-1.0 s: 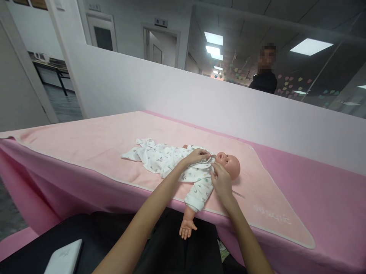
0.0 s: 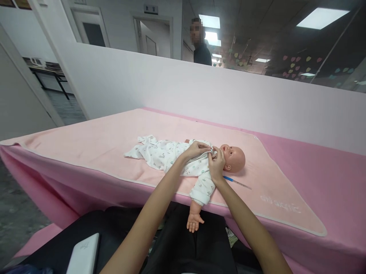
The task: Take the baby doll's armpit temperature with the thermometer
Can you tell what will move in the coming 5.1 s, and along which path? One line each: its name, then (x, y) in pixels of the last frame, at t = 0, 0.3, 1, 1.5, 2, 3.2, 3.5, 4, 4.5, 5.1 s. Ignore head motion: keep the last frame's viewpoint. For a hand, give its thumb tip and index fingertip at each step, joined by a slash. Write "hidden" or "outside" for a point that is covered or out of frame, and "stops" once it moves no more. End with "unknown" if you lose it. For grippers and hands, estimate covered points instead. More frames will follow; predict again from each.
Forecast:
left hand: (212, 151)/(212, 150) (210, 156)/(213, 151) (210, 152)/(210, 153) (210, 151)/(212, 148) (198, 157)/(199, 155) (200, 159)/(201, 156) (200, 158)/(200, 156) (197, 156)/(198, 157) (196, 154)/(197, 157) (197, 153)/(198, 152)
right hand: (212, 153)/(211, 148) (212, 153)/(210, 150) (212, 152)/(215, 148) (213, 153)/(209, 149) (201, 157)/(198, 154) (204, 156)/(202, 157) stops

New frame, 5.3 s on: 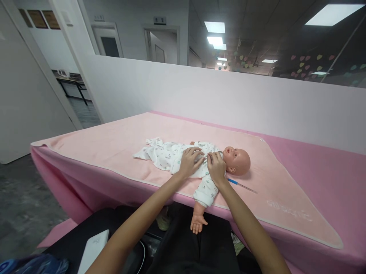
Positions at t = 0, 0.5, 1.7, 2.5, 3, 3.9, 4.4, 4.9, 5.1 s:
left hand: (204, 158)/(204, 156) (189, 159)/(192, 155) (191, 159)/(194, 156) (190, 159)/(192, 158) (192, 161)/(193, 161) (189, 157)/(187, 160) (193, 157)/(194, 157) stops
right hand: (210, 155)/(207, 156) (201, 157)/(200, 157) (196, 155)/(194, 157) (196, 156)/(194, 158) (196, 157)/(195, 158) (199, 155)/(197, 156) (198, 156)/(197, 158) (199, 156)/(199, 156) (200, 159)/(198, 153)

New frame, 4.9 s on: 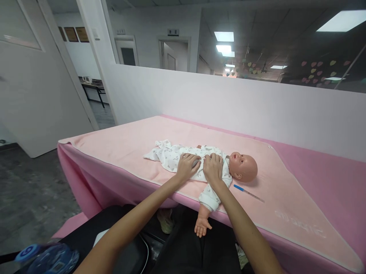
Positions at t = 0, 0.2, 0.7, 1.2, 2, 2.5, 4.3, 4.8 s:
glass thermometer with blue end: (248, 193) (248, 193) (248, 192) (252, 186) (250, 194) hidden (251, 177) (234, 187)
right hand: (205, 159)/(206, 159) (207, 162)/(204, 156) (259, 197)/(257, 195) (258, 180)/(258, 182) (246, 178)/(246, 190) unknown

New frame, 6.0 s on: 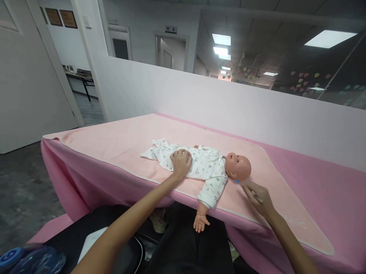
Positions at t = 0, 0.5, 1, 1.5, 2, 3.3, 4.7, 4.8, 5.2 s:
left hand: (189, 157)/(190, 157) (185, 152)/(186, 152) (221, 160)/(222, 158) (218, 162)/(219, 159) (215, 159)/(218, 158) (207, 161)/(209, 160) (207, 161)/(206, 161) (204, 160)/(204, 160) (193, 159)/(193, 160)
right hand: (243, 189)/(238, 189) (241, 204)/(236, 187) (248, 179)/(241, 173) (218, 161)/(211, 154) (219, 161)/(218, 156) (222, 163)/(216, 157) (212, 161)/(209, 162) (213, 160)/(210, 162) (210, 161)/(207, 158)

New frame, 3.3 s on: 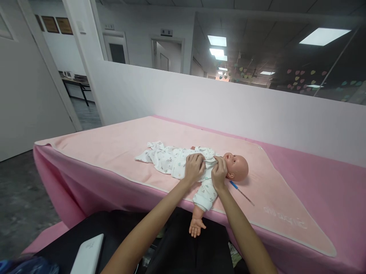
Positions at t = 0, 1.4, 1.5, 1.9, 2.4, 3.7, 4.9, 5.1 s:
left hand: (204, 161)/(205, 161) (203, 162)/(202, 161) (200, 161)/(200, 161) (189, 161)/(189, 161) (189, 159)/(191, 160) (191, 160)/(192, 162) (208, 157)/(210, 159) (207, 159)/(209, 160)
right hand: (218, 163)/(212, 158) (208, 161)/(206, 163) (209, 161)/(206, 162) (206, 162)/(203, 159) (193, 161)/(191, 163) (196, 161)/(194, 158) (242, 190)/(237, 189) (251, 197)/(247, 197)

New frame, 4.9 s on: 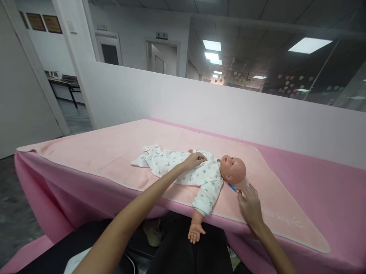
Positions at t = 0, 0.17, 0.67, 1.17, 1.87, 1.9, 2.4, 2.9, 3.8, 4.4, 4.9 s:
glass thermometer with blue end: (237, 193) (242, 194) (243, 197) (242, 196) (245, 190) (245, 187) (217, 151) (206, 154) hidden hidden hidden
left hand: (207, 160)/(208, 162) (205, 161)/(208, 163) (206, 163)/(207, 162) (205, 159)/(204, 164) (200, 139)/(203, 140) (201, 139)/(204, 139) (206, 136)/(207, 138) (205, 136)/(209, 139) (188, 151)/(199, 152) (200, 145)/(202, 142) (201, 152)/(198, 154)
right hand: (241, 192)/(236, 191) (249, 199)/(246, 198) (248, 203)/(246, 202) (248, 202)/(246, 202) (252, 194)/(249, 196) (252, 193)/(249, 195) (225, 151)/(222, 153) (211, 151)/(214, 147) (218, 160)/(215, 163) (230, 155)/(229, 151) (238, 155)/(231, 159)

